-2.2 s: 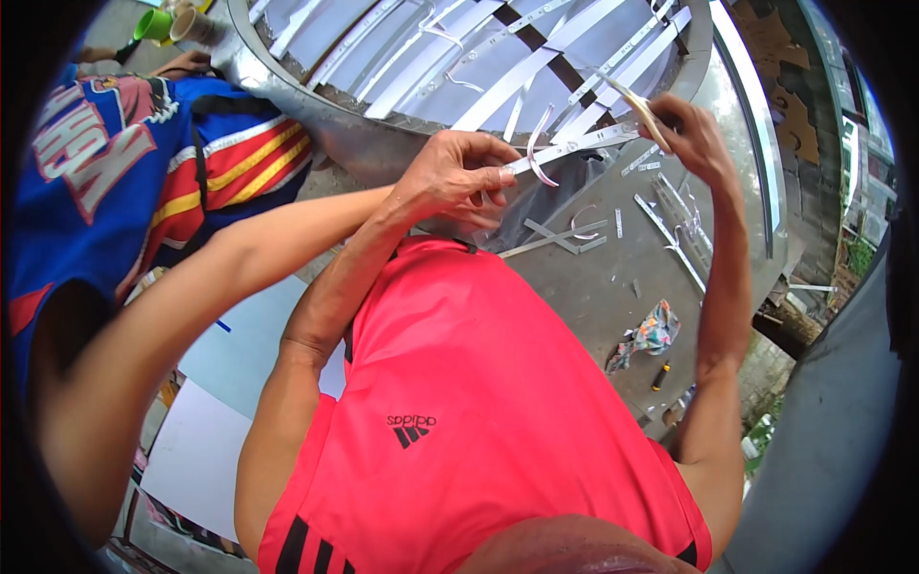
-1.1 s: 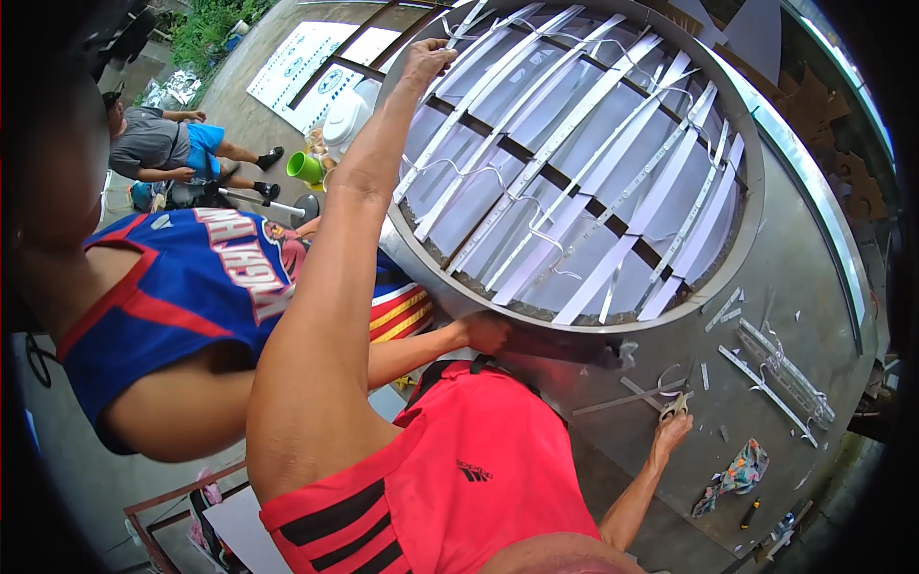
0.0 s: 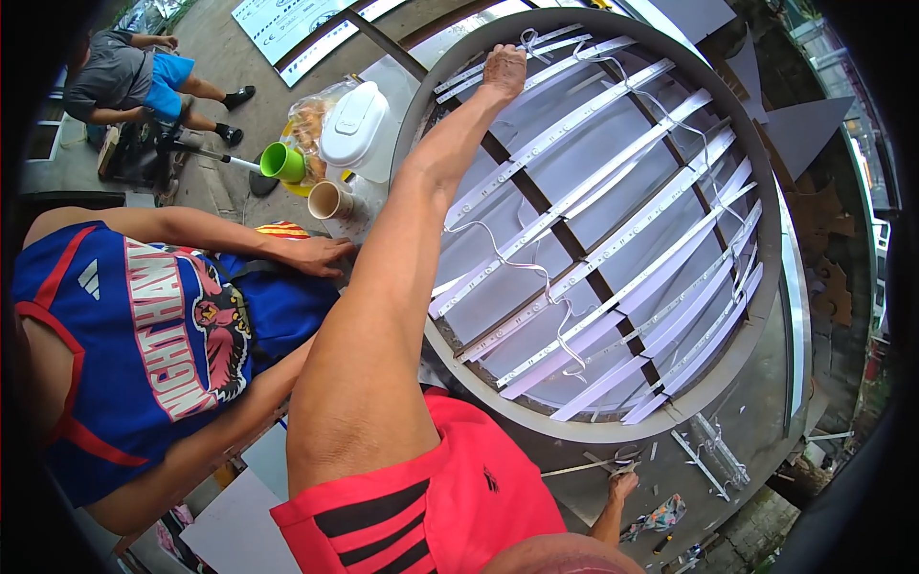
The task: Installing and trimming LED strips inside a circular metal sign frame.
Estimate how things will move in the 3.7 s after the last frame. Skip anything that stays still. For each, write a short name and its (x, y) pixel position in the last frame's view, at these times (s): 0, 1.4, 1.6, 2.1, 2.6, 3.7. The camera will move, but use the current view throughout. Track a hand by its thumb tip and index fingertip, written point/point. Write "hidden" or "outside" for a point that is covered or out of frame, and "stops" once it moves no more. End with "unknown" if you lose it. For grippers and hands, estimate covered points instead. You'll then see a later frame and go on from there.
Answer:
short LED strip with white wires: (524, 50) (528, 113) hidden hidden hidden hidden
left hand: (521, 64)/(521, 57) (520, 435)/(506, 430) (519, 418)/(504, 422) stops

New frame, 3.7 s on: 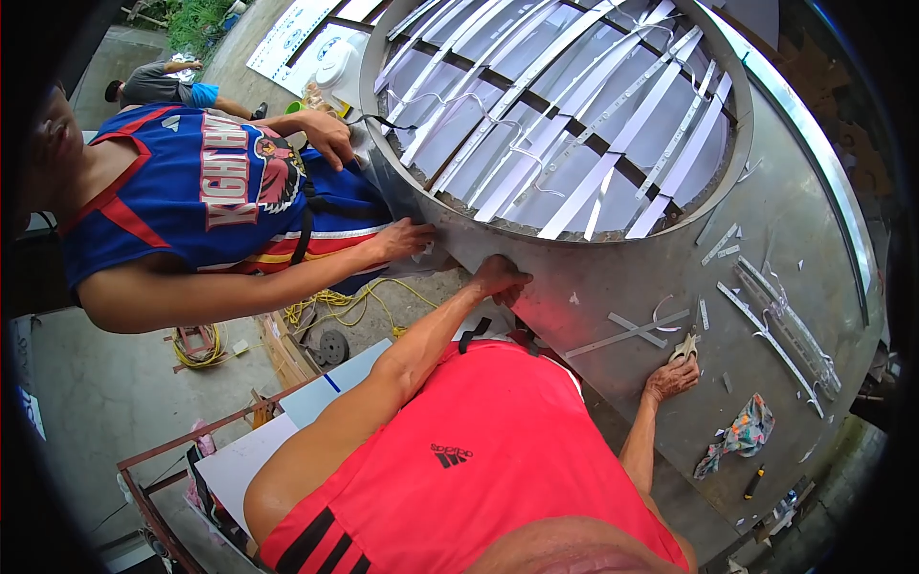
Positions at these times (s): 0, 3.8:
scissors with cream handles: (686, 346) (758, 378)
left hand: (531, 278)/(518, 290) (611, 313)/(619, 294)
right hand: (684, 358)/(694, 354) (714, 331)/(717, 331)

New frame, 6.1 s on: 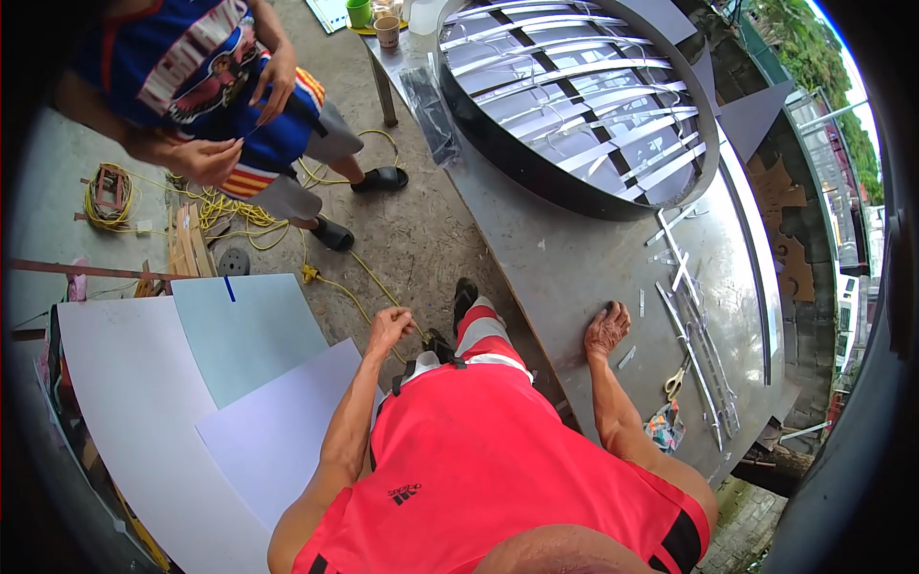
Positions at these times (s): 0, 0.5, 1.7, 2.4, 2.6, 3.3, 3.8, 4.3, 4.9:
short LED strip with white wires: (467, 29) outside (502, 5) (508, 8) (514, 2) (529, 2) outside (591, 22) (623, 285)
left hand: (407, 313)/(410, 312) (412, 97)/(419, 101) (505, 6)/(496, 9) (508, 12)/(495, 15) (508, 7)/(492, 10) (519, 14)/(510, 5) outside (563, 32)/(572, 21) (551, 279)/(564, 268)
right hand: (604, 311)/(615, 301) (605, 315)/(616, 305) (531, 287)/(535, 294) (533, 298)/(536, 305) (532, 297)/(537, 302) (528, 277)/(526, 289) (530, 274)/(530, 286) (538, 263)/(535, 273) (597, 280)/(597, 279)

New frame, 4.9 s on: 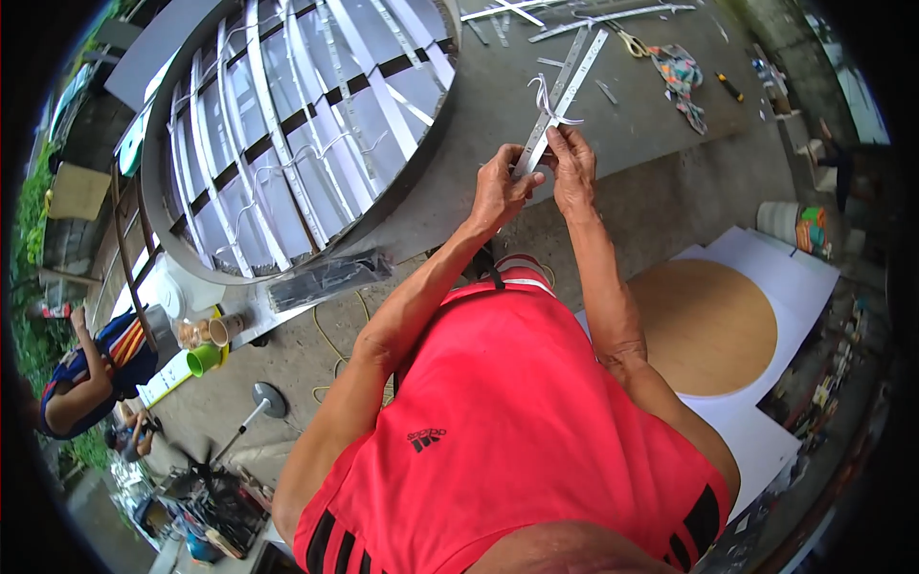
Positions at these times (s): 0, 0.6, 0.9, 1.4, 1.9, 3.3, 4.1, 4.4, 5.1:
short LED strip with white wires: (560, 100) (523, 116) stops
long white plastic strip: hidden hidden hidden hidden (596, 110) (651, 201) (660, 69) (311, 150) (189, 376)
left hand: (540, 178)/(527, 159) (496, 153)/(484, 132) (549, 228)/(551, 218) (564, 205)/(557, 208) (599, 124)/(594, 119) (638, 271)/(634, 270) (575, 249)/(575, 237) (306, 192)/(290, 158) (143, 340)/(140, 325)
right hand: (553, 131)/(546, 127) (600, 207)/(594, 209) (603, 285)/(597, 292) (559, 311)/(552, 311) (549, 318)/(540, 313) (668, 252)/(654, 245) (659, 150)/(638, 142) (389, 191)/(385, 200) (193, 284)/(201, 288)

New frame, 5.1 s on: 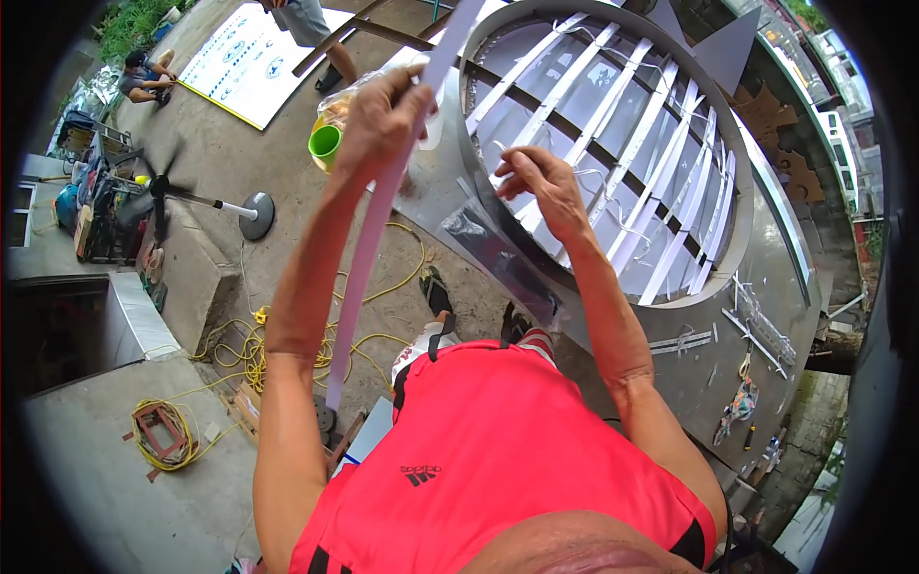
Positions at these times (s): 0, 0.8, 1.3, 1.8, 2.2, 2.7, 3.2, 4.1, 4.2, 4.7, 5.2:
long white plastic strip: (391, 172) (449, 177) (469, 154) (512, 74) (507, 71) (508, 72) (508, 69) (510, 73) stops
left hand: (427, 87)/(433, 75) (488, 97)/(485, 94) (501, 87)/(497, 89) (507, 84)/(504, 80) (506, 75)/(499, 68) (511, 84)/(500, 72) (509, 84)/(498, 68) (514, 91)/(501, 76) stops
right hand: (520, 155)/(503, 158) (523, 55)/(525, 59) (530, 50)/(534, 55) (561, 24)/(560, 25) (533, 37)/(532, 38) (562, 16)/(558, 14) (553, 15)/(551, 20) (547, 16)/(543, 19) (548, 15)/(544, 15) (552, 16)/(550, 17) (554, 18)/(555, 23)

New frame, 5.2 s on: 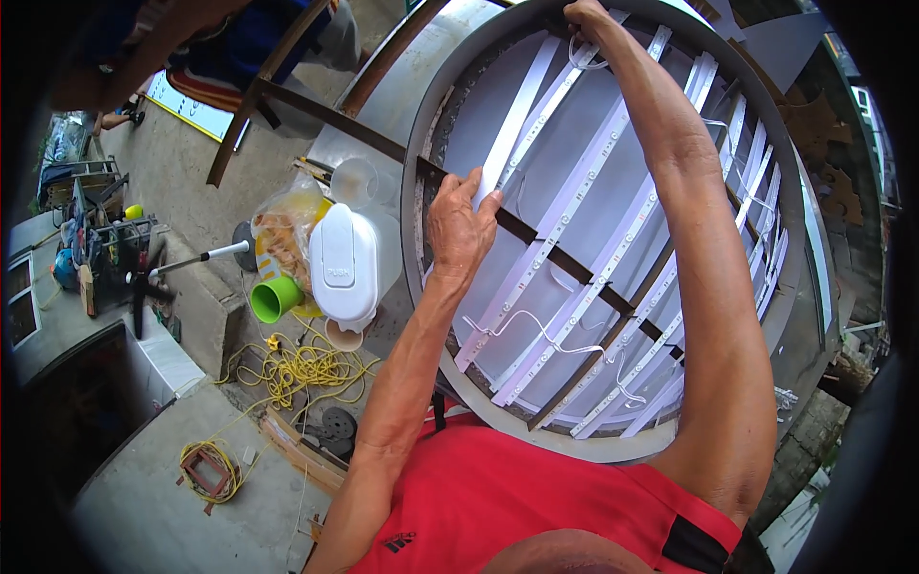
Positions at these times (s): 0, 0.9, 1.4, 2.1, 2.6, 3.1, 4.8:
long white plastic strip: (488, 179) (459, 253) (477, 206) (455, 207) (454, 216) (431, 224) (393, 284)
left hand: (498, 196)/(478, 169) (462, 302)/(438, 268) (485, 233)/(466, 203) (465, 227)/(445, 203) (457, 240)/(441, 213) (453, 256)/(429, 220) (377, 295)/(335, 266)
right hand: (568, 14)/(570, 22) (586, 20)/(589, 27) (559, 13)/(564, 19) (570, 21)/(577, 25) (567, 25)/(573, 27) (571, 19)/(571, 23) (573, 14)/(579, 18)

